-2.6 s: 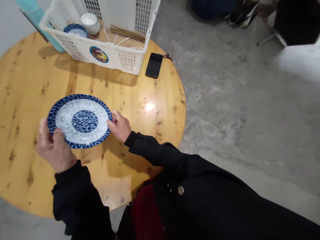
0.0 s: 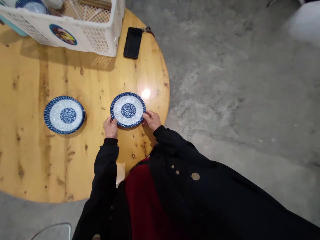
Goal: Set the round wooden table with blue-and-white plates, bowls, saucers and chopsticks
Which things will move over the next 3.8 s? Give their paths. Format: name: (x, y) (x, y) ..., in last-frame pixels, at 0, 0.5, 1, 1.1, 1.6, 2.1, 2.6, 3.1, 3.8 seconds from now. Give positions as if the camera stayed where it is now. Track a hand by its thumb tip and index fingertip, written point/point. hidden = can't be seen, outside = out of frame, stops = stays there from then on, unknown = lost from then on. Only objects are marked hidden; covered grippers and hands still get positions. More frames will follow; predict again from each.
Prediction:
right hand: (143, 114)/(142, 116) (142, 121)/(141, 122) (142, 125)/(142, 123) (144, 130)/(144, 129) (154, 151)/(154, 149) (158, 161)/(155, 158) (170, 172)/(166, 169) (158, 176)/(154, 175) (124, 210)/(121, 207)

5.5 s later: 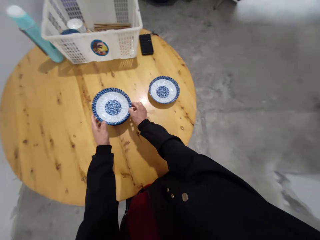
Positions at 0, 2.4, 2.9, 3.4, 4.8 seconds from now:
blue-and-white patterned plate: (112, 107) (135, 142) (135, 142) hidden (135, 144)
right hand: (131, 110)/(129, 105) (147, 161)/(148, 156) (148, 176)/(148, 172) (147, 174)/(146, 169) (162, 171)/(164, 167)

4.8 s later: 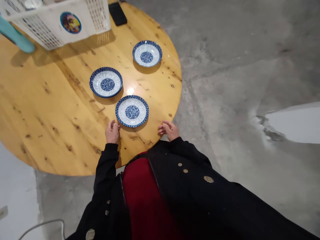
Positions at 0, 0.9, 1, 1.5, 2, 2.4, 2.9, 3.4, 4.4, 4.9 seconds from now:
blue-and-white patterned plate: (106, 82) (106, 82) (106, 82) (106, 82) (106, 82) (106, 82) (106, 82) (106, 82) (101, 88) (94, 87)
left hand: (116, 123)/(116, 121) (125, 140)/(124, 137) (129, 141)/(128, 139) (136, 156)/(132, 153) (135, 162)/(134, 158) (96, 182)/(98, 176) (68, 197)/(74, 187) (55, 166)/(64, 159) (85, 94)/(88, 91) unknown
right hand: (161, 124)/(162, 122) (169, 138)/(167, 137) (171, 139)/(170, 138) (164, 143)/(162, 142) (160, 153)/(158, 150) (129, 165)/(129, 163) (106, 161)/(109, 159) (118, 101)/(121, 98) (115, 92)/(115, 93) (104, 92)/(105, 89)

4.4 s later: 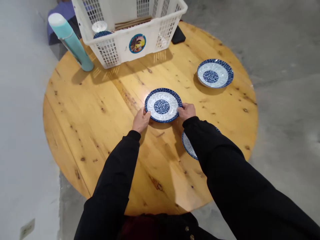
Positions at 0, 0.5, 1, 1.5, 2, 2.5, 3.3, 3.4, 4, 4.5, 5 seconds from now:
blue-and-white patterned plate: (163, 105) (150, 102) (158, 104) (129, 173) (130, 174) (129, 166) (129, 166) (130, 165) (127, 168) stops
right hand: (178, 110)/(178, 111) (163, 109)/(164, 105) (170, 119)/(174, 110) (135, 191)/(139, 189) (130, 189)/(134, 191) (128, 179)/(131, 182) (127, 184)/(130, 184) (125, 188)/(128, 188) (116, 198)/(115, 200) (111, 206)/(110, 209) (129, 193)/(132, 191)

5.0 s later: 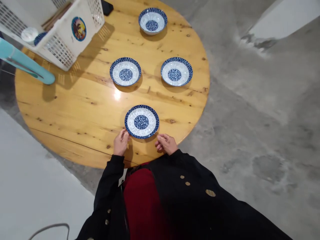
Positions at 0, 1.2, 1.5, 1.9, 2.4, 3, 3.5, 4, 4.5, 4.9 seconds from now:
blue-and-white patterned plate: (126, 72) (126, 72) (126, 72) (126, 72) (127, 79) (104, 105) (77, 118) (72, 117) (72, 114) (73, 110)
left hand: (128, 132)/(128, 130) (131, 129)/(132, 129) (131, 130)/(132, 129) (125, 130)/(128, 132) (125, 131)/(128, 133) (107, 129)/(111, 131) (81, 128)/(84, 132) (77, 126)/(79, 130) (72, 124)/(76, 127) (71, 121)/(74, 124)
right hand: (156, 136)/(158, 138) (154, 128)/(155, 129) (154, 128)/(155, 129) (152, 100)/(153, 99) (137, 86)/(137, 85) (118, 108)/(120, 106) (95, 120)/(96, 119) (90, 118)/(91, 117) (95, 139)/(97, 136) (101, 155)/(101, 152)

